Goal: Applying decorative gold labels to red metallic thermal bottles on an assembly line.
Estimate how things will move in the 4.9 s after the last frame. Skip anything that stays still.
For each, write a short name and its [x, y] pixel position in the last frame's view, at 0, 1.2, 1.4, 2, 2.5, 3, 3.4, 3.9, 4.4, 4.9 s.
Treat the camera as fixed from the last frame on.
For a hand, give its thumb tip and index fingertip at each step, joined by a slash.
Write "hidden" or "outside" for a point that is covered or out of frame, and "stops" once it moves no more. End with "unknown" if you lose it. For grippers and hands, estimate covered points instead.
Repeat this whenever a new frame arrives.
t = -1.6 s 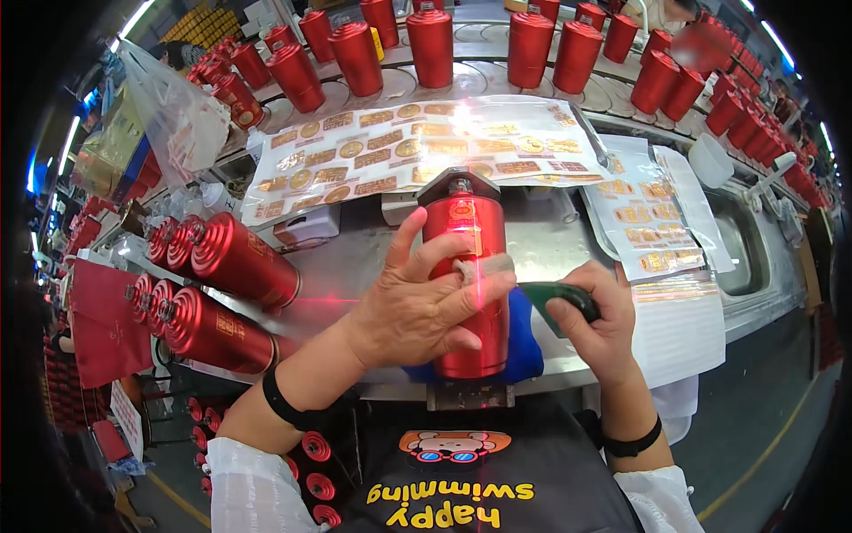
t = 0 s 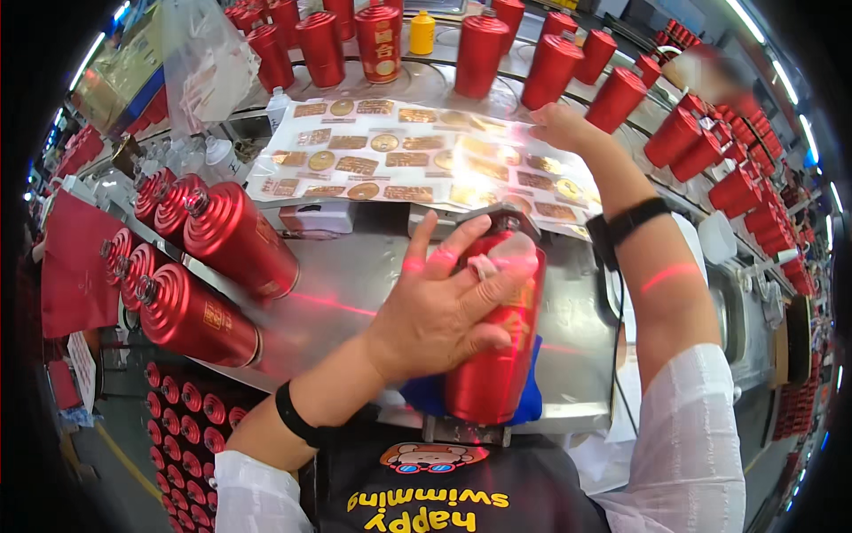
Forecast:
gold label strip: hidden hidden [494, 120] [468, 142] [507, 384] [500, 367] [493, 357] stops
left hand: [512, 342]/[524, 268] [433, 321]/[434, 276] [400, 323]/[402, 285] [432, 156]/[427, 77] [468, 386]/[456, 388] [456, 356]/[444, 361] unknown
right hand: [533, 134]/[534, 126] [499, 119]/[507, 101] [488, 128]/[495, 122] [508, 115]/[525, 100] [574, 391]/[584, 391] [562, 366]/[569, 368] [554, 363]/[559, 367] [549, 361]/[554, 365] [508, 418]/[520, 382] [503, 417]/[515, 382]

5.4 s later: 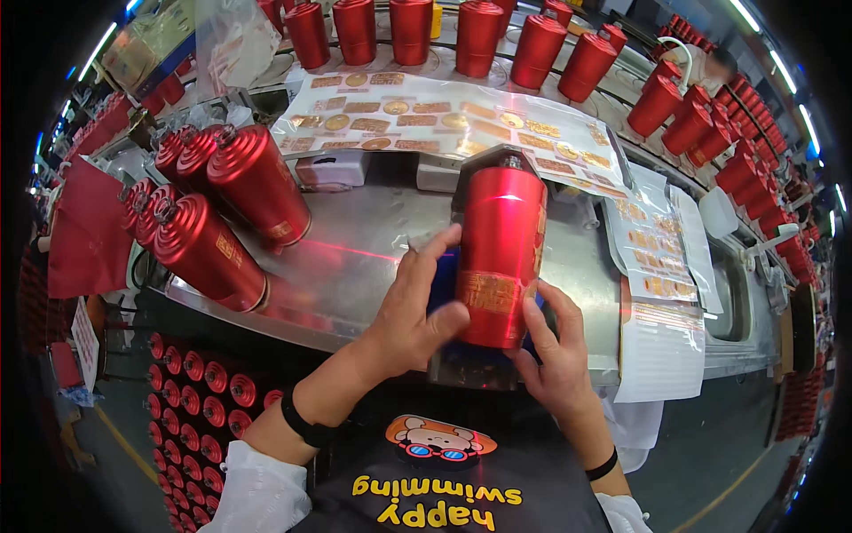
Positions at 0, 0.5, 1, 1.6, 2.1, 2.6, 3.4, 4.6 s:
left hand: [484, 322]/[458, 229] [472, 279]/[458, 228] [482, 299]/[448, 230] [501, 362]/[468, 267] [507, 360]/[492, 274] [447, 299]/[426, 233] [439, 261]/[447, 230] [476, 279]/[470, 256]
right hand: [513, 346]/[520, 299] [516, 346]/[520, 300] [519, 348]/[521, 300] [515, 348]/[545, 288] [510, 349]/[531, 289] [507, 344]/[534, 287] [514, 343]/[539, 287] [536, 322]/[552, 270]

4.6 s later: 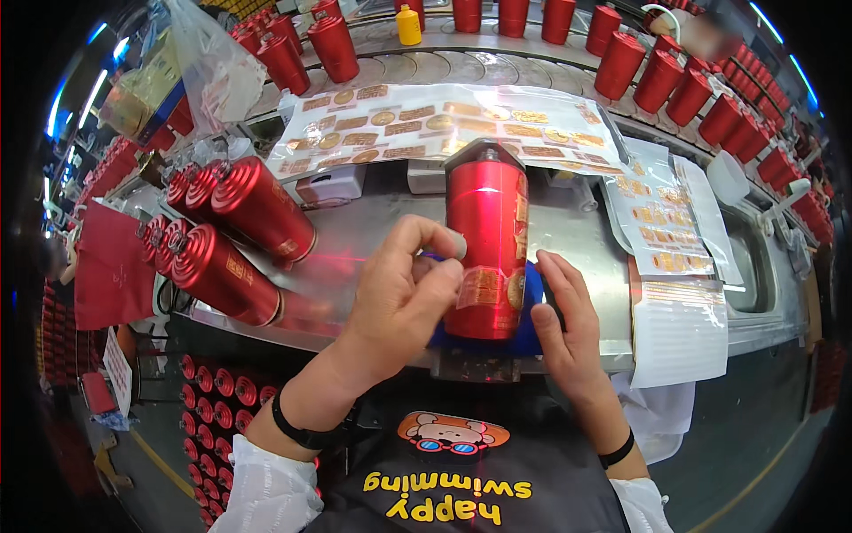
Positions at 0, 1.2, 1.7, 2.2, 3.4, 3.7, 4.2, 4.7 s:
green plastic scraper: hidden hidden hidden hidden [553, 281] [566, 293] [565, 264] [550, 245]
gold label strip: [487, 288] [471, 284] [475, 286] [478, 287] [476, 286] [465, 285] [465, 285] [488, 286]
left hand: [455, 271]/[449, 251] [444, 287]/[449, 247] [436, 281]/[443, 245] [441, 285]/[437, 246] [476, 332]/[458, 270] [464, 337]/[427, 268] [455, 316]/[436, 259] [472, 289]/[474, 258]
right hand: [529, 310]/[542, 256] [483, 284]/[533, 223] [509, 281]/[531, 231] [499, 282]/[534, 228] [541, 285]/[546, 239] [565, 281]/[566, 235] [562, 246]/[560, 224] [531, 244]/[517, 225]

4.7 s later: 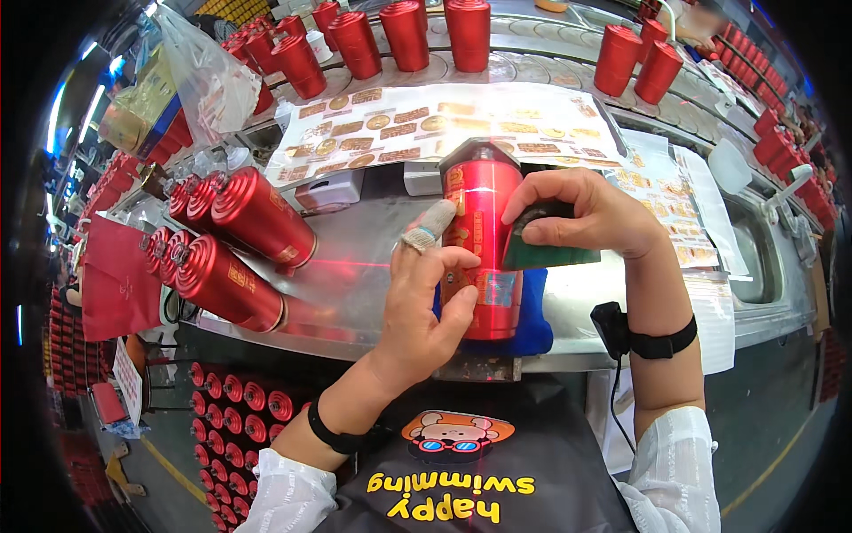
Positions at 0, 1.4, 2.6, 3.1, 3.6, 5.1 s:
green plastic scraper: [546, 243] [555, 292] [551, 279] [547, 297] [546, 281] [532, 252]
gold label strip: [485, 286] [484, 287] [499, 287] [494, 287] [490, 285] [460, 282]
left hand: [469, 290]/[469, 259] [462, 285]/[457, 248] [486, 275]/[453, 217] [501, 343]/[475, 255] [484, 331]/[463, 263] [473, 332]/[428, 258]
right hand: [526, 242]/[511, 224] [523, 288]/[531, 286] [551, 269]/[561, 235] [550, 276]/[552, 261] [534, 295]/[547, 275] [531, 264]/[536, 244]

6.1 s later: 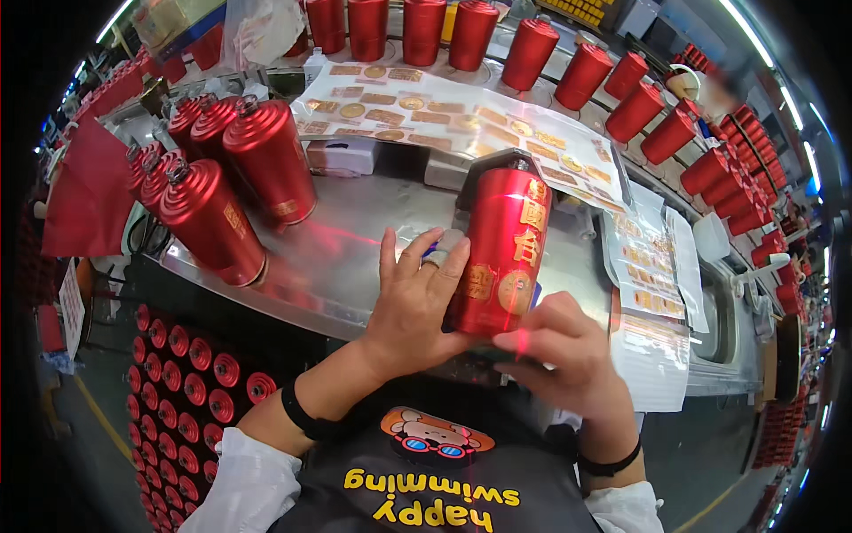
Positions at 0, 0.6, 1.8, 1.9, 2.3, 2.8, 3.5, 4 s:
green plastic scraper: [499, 353] [522, 339] [519, 318] [519, 316] [510, 318] [538, 305] [541, 284] [511, 317]
gold label strip: [511, 289] [504, 288] [494, 285] [497, 287] [474, 284] [480, 286] [486, 281] [496, 281]
left hand: [487, 334]/[465, 237] [481, 334]/[460, 237] [468, 345]/[471, 275] [467, 351]/[477, 291] [449, 344]/[472, 326] [441, 336]/[435, 276] [475, 336]/[455, 245] [487, 340]/[457, 240]
right hand: [515, 340]/[514, 318] [531, 357]/[538, 337] [530, 312]/[524, 309] [526, 312]/[523, 308] [518, 312]/[518, 303] [534, 305]/[541, 287] [525, 278]/[535, 261] [507, 314]/[505, 299]

